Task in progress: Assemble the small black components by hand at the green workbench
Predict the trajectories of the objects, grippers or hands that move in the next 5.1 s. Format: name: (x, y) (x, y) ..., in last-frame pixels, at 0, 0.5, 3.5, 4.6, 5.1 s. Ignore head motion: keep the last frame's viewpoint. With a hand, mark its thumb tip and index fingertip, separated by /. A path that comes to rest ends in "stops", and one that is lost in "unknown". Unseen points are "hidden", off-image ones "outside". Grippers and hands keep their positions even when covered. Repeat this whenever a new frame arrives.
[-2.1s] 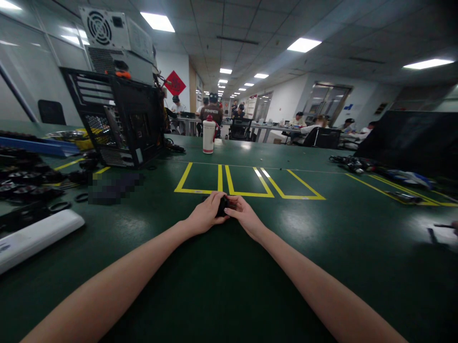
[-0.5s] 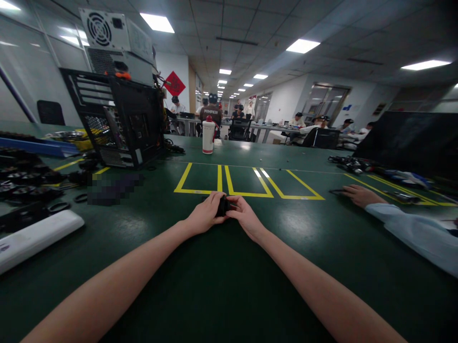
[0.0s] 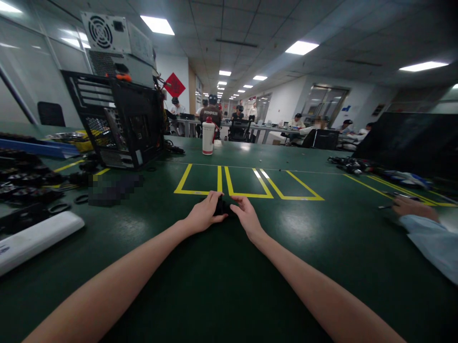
black cylindrical housing: (219, 206) (212, 202) (148, 266) (227, 210) (226, 208)
small black ring: (230, 204) (237, 207) (260, 203) (232, 207) (229, 206)
left hand: (227, 215)/(225, 196) (221, 209)/(215, 196) (164, 264)/(175, 241) (233, 222)/(234, 197) (233, 221)/(232, 194)
right hand: (233, 205)/(233, 198) (235, 207)/(235, 200) (257, 202)/(256, 200) (233, 210)/(232, 203) (231, 212)/(230, 203)

